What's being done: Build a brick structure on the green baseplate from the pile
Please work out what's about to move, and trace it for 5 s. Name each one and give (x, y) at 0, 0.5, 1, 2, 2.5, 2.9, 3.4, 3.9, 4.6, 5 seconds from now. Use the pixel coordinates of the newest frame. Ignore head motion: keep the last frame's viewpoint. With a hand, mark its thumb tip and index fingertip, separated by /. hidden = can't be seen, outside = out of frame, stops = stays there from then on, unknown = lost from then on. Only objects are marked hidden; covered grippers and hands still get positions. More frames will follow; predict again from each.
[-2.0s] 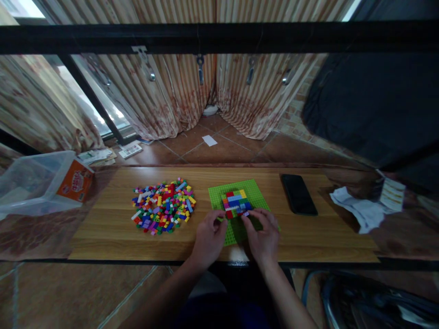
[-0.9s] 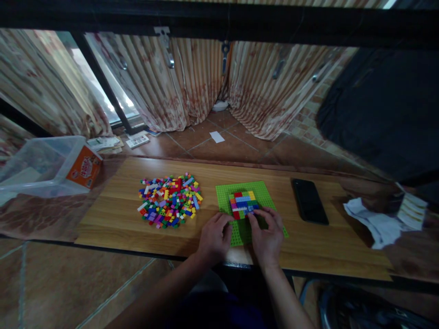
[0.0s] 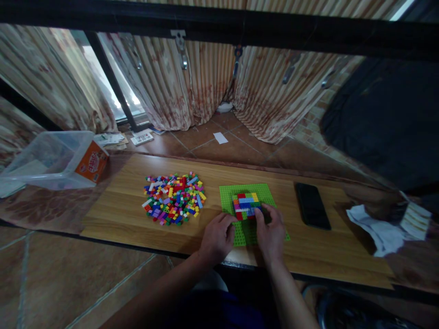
small purple brick: hidden hidden hidden hidden hidden hidden (226, 228) (239, 233) (257, 217) (257, 216)
left hand: (232, 228)/(238, 224) (233, 228)/(239, 225) (184, 217)/(189, 213) (162, 202)/(167, 200) (165, 203)/(169, 203) (170, 202)/(172, 202) (223, 229)/(224, 224) (230, 231)/(231, 226) (222, 228)/(225, 226) (222, 229)/(224, 226)
right hand: (259, 209)/(262, 205) (256, 210)/(260, 205) (260, 213)/(260, 208) (260, 214)/(261, 209) (259, 214)/(261, 209) (261, 214)/(262, 208) (227, 234)/(228, 223) (242, 236)/(240, 226) (260, 219)/(258, 217) (259, 217)/(257, 215)

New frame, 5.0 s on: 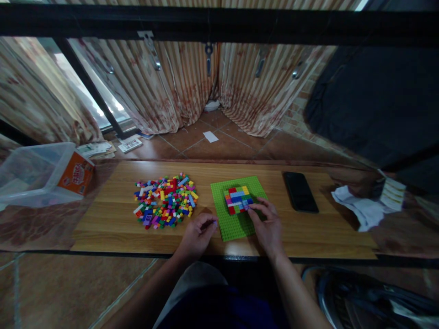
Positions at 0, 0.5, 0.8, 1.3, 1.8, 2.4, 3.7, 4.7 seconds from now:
small purple brick: (214, 223) (215, 224) (215, 223) (214, 226) (158, 210) hidden hidden hidden
left hand: (216, 225)/(218, 222) (216, 226)/(219, 223) (216, 226)/(219, 223) (216, 228)/(219, 224) (161, 212)/(164, 209) (155, 201)/(158, 199) (160, 195)/(167, 191) (180, 203)/(184, 203)
right hand: (250, 209)/(249, 207) (253, 208)/(252, 205) (248, 204)/(255, 197) (246, 205)/(251, 200) stops

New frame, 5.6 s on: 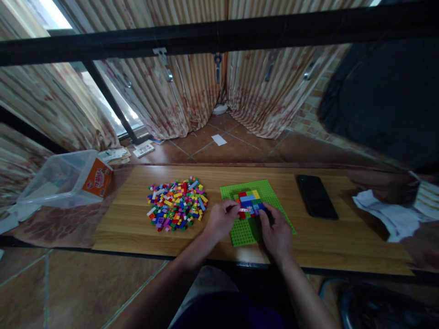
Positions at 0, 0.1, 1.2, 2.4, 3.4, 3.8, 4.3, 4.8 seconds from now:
red brick: (239, 207) (239, 207) (246, 209) stops
left hand: (239, 207)/(242, 210) (239, 206)/(242, 210) (239, 207)/(242, 210) (227, 213)/(231, 214) (187, 192)/(192, 186) (199, 198)/(205, 193) (195, 191)/(204, 189) (194, 195)/(197, 199)
right hand: (261, 212)/(262, 204) (262, 212)/(262, 204) (255, 207)/(253, 204) (270, 203)/(265, 201) (273, 212)/(271, 211) stops

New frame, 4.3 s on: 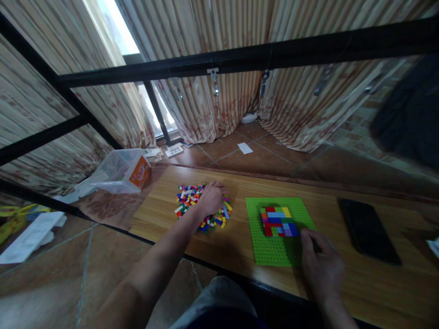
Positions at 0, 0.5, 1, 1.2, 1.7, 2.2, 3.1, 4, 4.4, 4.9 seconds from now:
red brick: hidden hidden hidden (210, 191) (210, 191) (248, 214) (272, 227) (280, 229) (278, 228) (274, 227)
left hand: (220, 196)/(229, 195) (219, 200)/(222, 204) (200, 193)/(204, 191) (209, 196)/(212, 188) (215, 195)/(218, 186) (248, 221)/(256, 210) (267, 230)/(274, 230) (276, 231)/(279, 234) (275, 232)/(277, 232) (268, 233)/(273, 228)
right hand: (304, 234)/(301, 233) (304, 234)/(301, 233) (304, 235)/(302, 234) (303, 235)/(301, 234) (302, 234)/(299, 233) (303, 233)/(298, 232) (303, 233)/(298, 231) (302, 232)/(297, 231) (287, 228)/(292, 227) (286, 227)/(292, 226)

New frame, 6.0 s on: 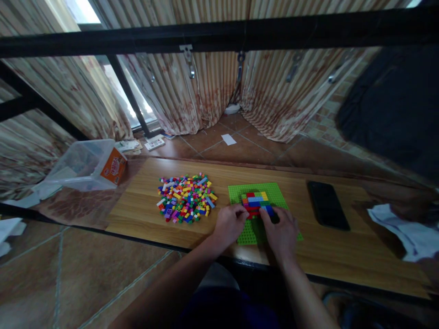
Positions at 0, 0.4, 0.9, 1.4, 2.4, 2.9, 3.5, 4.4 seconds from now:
left hand: (245, 214)/(250, 217) (213, 201)/(221, 198) (208, 201)/(215, 200) (211, 198)/(216, 198) (254, 208)/(254, 212) (256, 208)/(255, 210) (254, 211)/(257, 208) (232, 224)/(237, 217)
right hand: (263, 210)/(269, 209) (276, 214)/(270, 211) (274, 214)/(270, 212) (274, 214)/(271, 211) (273, 213)/(270, 210) (273, 213)/(270, 210) (274, 213)/(269, 210) (260, 206)/(269, 205)

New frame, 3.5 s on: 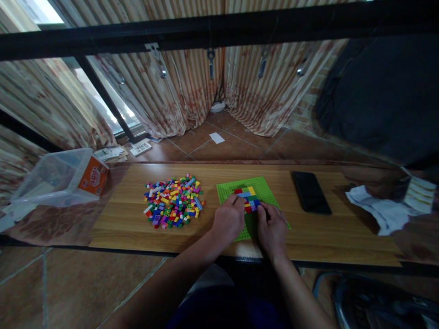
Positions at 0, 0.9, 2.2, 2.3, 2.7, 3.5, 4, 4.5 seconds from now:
left hand: (242, 208)/(245, 204) (222, 222)/(227, 216) (228, 211)/(229, 210) (233, 210)/(234, 209) (235, 209)/(237, 209) (233, 210)/(236, 207) (236, 206)/(235, 204) (236, 207)/(238, 207)
right hand: (261, 207)/(257, 205) (248, 202)/(258, 199) (258, 206)/(258, 203) stops

